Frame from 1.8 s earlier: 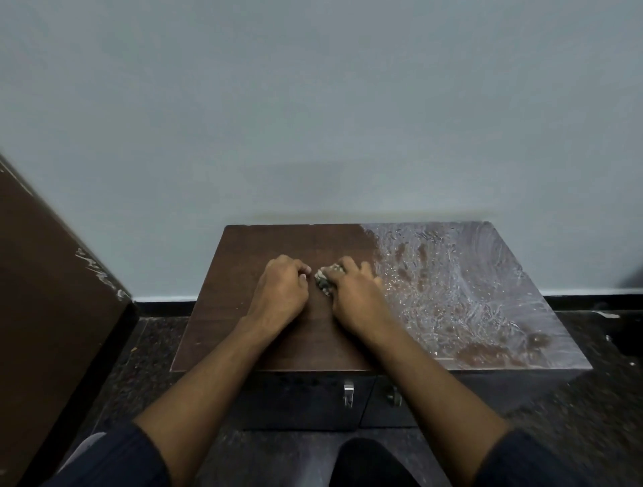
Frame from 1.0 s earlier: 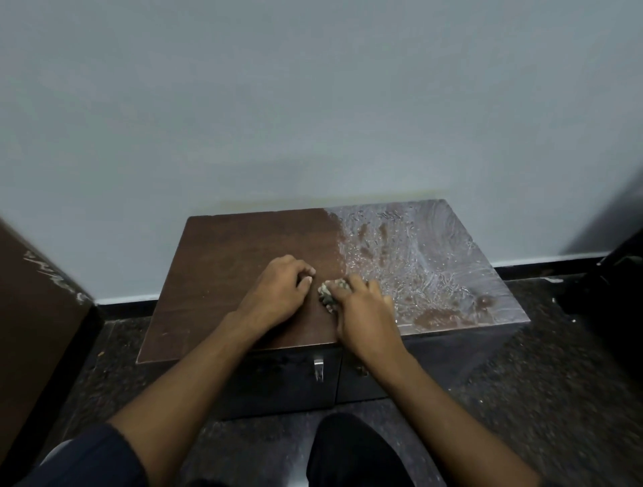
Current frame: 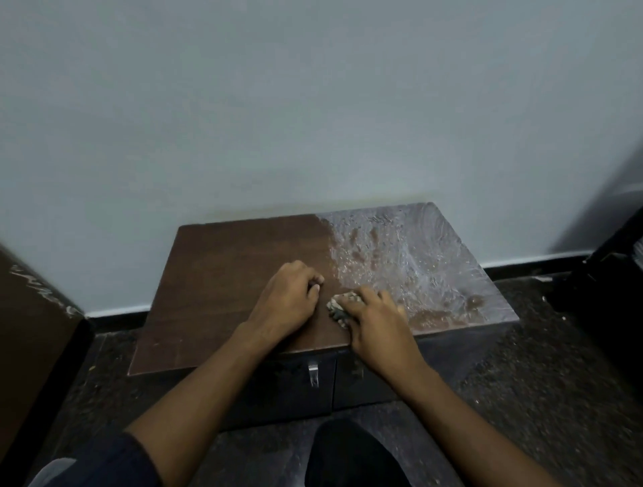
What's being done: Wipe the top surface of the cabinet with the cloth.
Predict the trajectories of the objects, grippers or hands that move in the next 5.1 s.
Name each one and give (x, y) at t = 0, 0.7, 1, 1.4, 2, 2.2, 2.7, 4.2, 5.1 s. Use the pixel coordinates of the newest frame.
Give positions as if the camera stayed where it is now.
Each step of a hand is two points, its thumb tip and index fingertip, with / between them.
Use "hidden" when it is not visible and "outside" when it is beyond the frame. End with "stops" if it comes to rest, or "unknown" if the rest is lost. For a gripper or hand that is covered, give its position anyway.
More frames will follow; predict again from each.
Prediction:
checked cleaning cloth: (342, 308) (322, 234) (311, 215) (304, 213) (311, 250) (317, 233) (323, 257) (378, 312) (348, 212)
left hand: (317, 283)/(323, 280) (313, 244)/(313, 228) (306, 234)/(303, 217) (306, 231)/(303, 216) (292, 239)/(296, 227) (295, 248)/(296, 234) (297, 261)/(304, 253) (353, 271)/(356, 265) (339, 223)/(342, 225)
right hand: (351, 315)/(337, 290) (325, 236)/(317, 226) (317, 213)/(313, 209) (309, 214)/(306, 209) (315, 256)/(303, 238) (322, 238)/(313, 223) (327, 262)/(317, 245) (388, 321)/(374, 295) (353, 212)/(350, 208)

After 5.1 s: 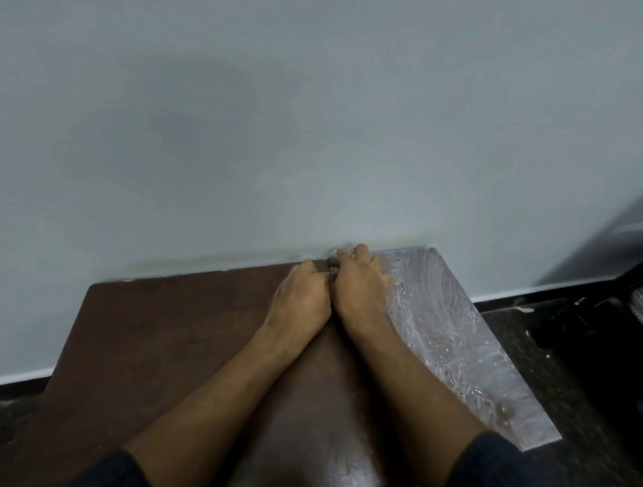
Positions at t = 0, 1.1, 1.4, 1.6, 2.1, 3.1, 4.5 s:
checked cleaning cloth: (335, 264) (347, 348) (322, 347) (321, 274) (298, 283) (370, 378) (374, 296)
left hand: (325, 285)/(327, 284) (308, 327)/(315, 314) (297, 318)/(302, 303) (288, 310)/(290, 286) (283, 308)/(287, 289) (344, 383)/(347, 375) (360, 313)/(360, 288)
right hand: (342, 266)/(337, 257) (355, 360)/(339, 333) (331, 355)/(315, 328) (329, 278)/(320, 262) (305, 292)/(293, 271) (381, 393)/(367, 358) (379, 301)/(372, 293)

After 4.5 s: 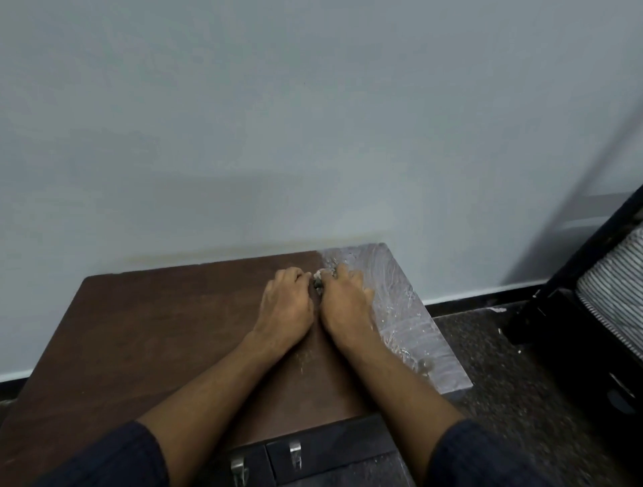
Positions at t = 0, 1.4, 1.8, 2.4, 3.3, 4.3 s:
checked cleaning cloth: (321, 279) (300, 271) (293, 298) (337, 317) (378, 350) (354, 272)
left hand: (307, 291)/(309, 273) (280, 276)/(282, 262) (278, 282)/(284, 272) (313, 317)/(315, 312) (359, 329)/(363, 318) (343, 282)/(341, 267)
right hand: (324, 282)/(321, 277) (304, 274)/(297, 258) (296, 303)/(286, 285) (344, 326)/(336, 304) (387, 364)/(381, 335) (363, 279)/(353, 265)

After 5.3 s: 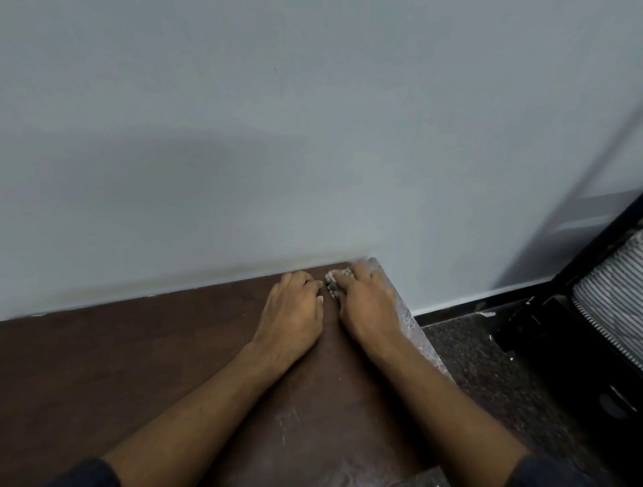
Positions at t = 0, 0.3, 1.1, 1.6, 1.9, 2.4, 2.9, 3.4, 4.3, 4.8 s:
checked cleaning cloth: (337, 281) (365, 346) (434, 399) (437, 396) (426, 383) (409, 328) (384, 301) (372, 261) (330, 287) (337, 260)
left hand: (321, 297)/(321, 286) (350, 344)/(347, 350) (406, 401)/(409, 389) (413, 385)/(412, 371) (399, 361)/(399, 344) (384, 337)/(387, 324) (372, 310)/(373, 297) (349, 284)/(350, 270) (306, 285)/(312, 266) (302, 274)/(304, 268)
right hand: (339, 288)/(332, 276) (368, 354)/(359, 331) (440, 417)/(437, 384) (441, 408)/(440, 375) (430, 394)/(423, 363) (413, 334)/(406, 313) (389, 305)/(380, 287) (374, 265)/(367, 253) (331, 297)/(321, 277) (330, 270)/(326, 253)

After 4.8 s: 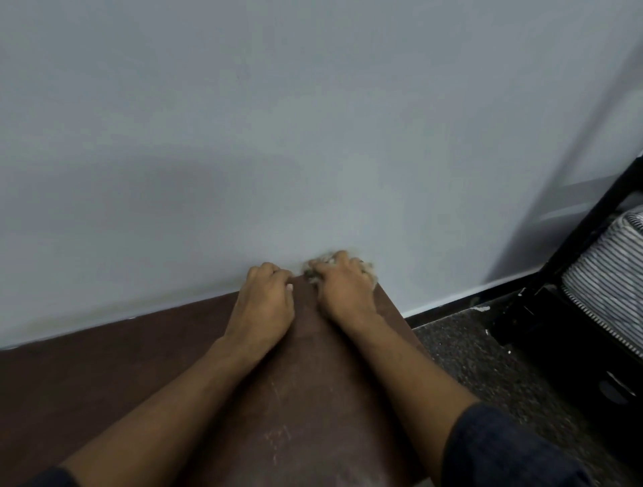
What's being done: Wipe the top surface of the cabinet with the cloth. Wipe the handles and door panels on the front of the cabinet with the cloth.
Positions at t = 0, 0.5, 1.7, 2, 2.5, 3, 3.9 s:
checked cleaning cloth: (323, 266) (352, 272) (438, 394) (470, 438) (466, 452) (465, 457) outside
left hand: (287, 283)/(290, 277) (316, 295)/(313, 275) outside outside outside outside outside
right hand: (317, 276)/(311, 260) (354, 277)/(346, 261) (437, 409)/(429, 369) (464, 451)/(494, 416) (444, 464)/(476, 441) (447, 466)/(475, 438) outside

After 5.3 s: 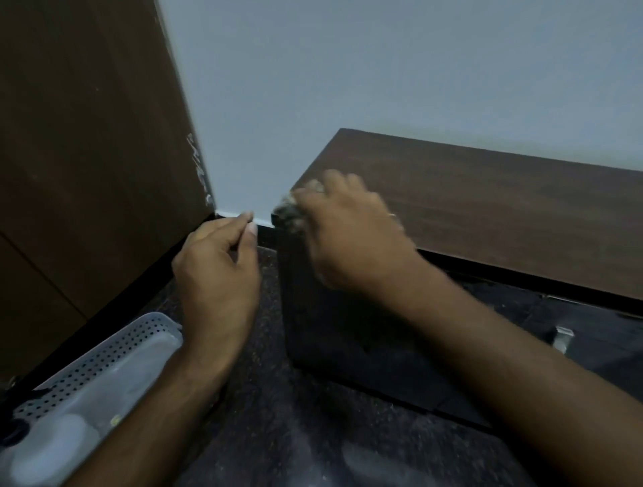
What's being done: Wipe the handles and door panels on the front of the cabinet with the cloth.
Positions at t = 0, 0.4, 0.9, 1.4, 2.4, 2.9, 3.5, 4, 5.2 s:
checked cleaning cloth: (294, 209) (309, 210) outside (577, 300) (534, 352) (498, 456) (497, 410) (507, 411) (484, 301)
left hand: (248, 225)/(247, 210) (270, 221)/(274, 208) (452, 260)/(456, 245) (458, 279)/(467, 257) (468, 281)/(462, 268) (462, 294)/(464, 264) (452, 285)/(465, 254) (468, 307)/(474, 287) (445, 298)/(448, 289)
right hand: (303, 215)/(297, 189) (306, 229)/(291, 189) outside/(621, 264) (560, 315)/(578, 272) (550, 363)/(538, 314) (492, 405)/(491, 433) (529, 349)/(508, 359) (534, 331)/(530, 372) (494, 311)/(501, 291)

